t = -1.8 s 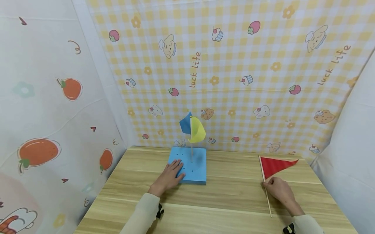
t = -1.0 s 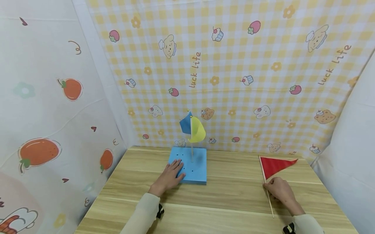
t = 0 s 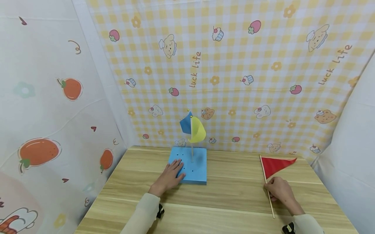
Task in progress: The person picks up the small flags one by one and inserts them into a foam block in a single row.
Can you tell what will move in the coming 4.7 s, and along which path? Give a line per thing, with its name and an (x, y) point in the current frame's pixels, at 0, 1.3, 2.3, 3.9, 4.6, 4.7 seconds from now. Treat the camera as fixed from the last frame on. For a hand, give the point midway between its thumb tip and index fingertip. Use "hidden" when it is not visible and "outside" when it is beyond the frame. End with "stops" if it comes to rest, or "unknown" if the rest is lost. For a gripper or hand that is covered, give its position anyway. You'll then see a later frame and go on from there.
red triangular flag on a stick: (271, 168) (271, 167) (268, 162) (266, 154) (264, 149) (264, 148)
right hand: (267, 190) (266, 187) (264, 183) (261, 174) (258, 170) (257, 169)

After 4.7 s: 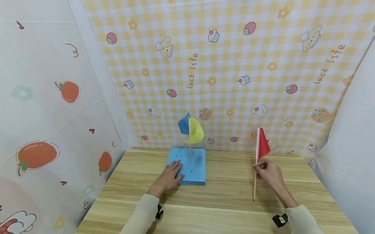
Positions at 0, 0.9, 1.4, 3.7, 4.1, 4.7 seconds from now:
red triangular flag on a stick: (261, 148) (260, 143) (256, 140) (240, 130) (239, 129) (237, 128)
right hand: (255, 168) (251, 164) (247, 161) (231, 151) (230, 150) (228, 149)

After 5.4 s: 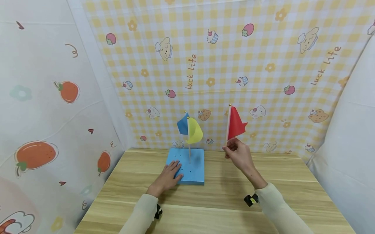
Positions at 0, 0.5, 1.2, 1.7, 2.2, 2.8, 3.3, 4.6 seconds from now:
red triangular flag on a stick: (233, 127) (229, 126) (223, 125) (219, 126) (214, 125) (209, 126) (205, 127) (198, 129)
right hand: (223, 148) (220, 147) (213, 146) (209, 146) (205, 145) (200, 146) (196, 146) (189, 146)

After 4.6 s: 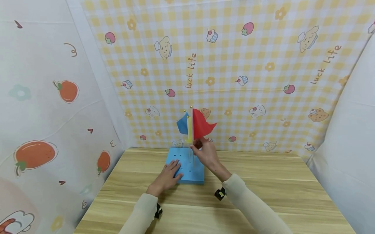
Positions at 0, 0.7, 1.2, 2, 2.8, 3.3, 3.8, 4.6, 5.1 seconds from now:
red triangular flag on a stick: (198, 129) (197, 131) (196, 134) (194, 137) (193, 139) stops
right hand: (189, 145) (188, 147) (187, 149) (186, 151) (185, 152) (185, 153) stops

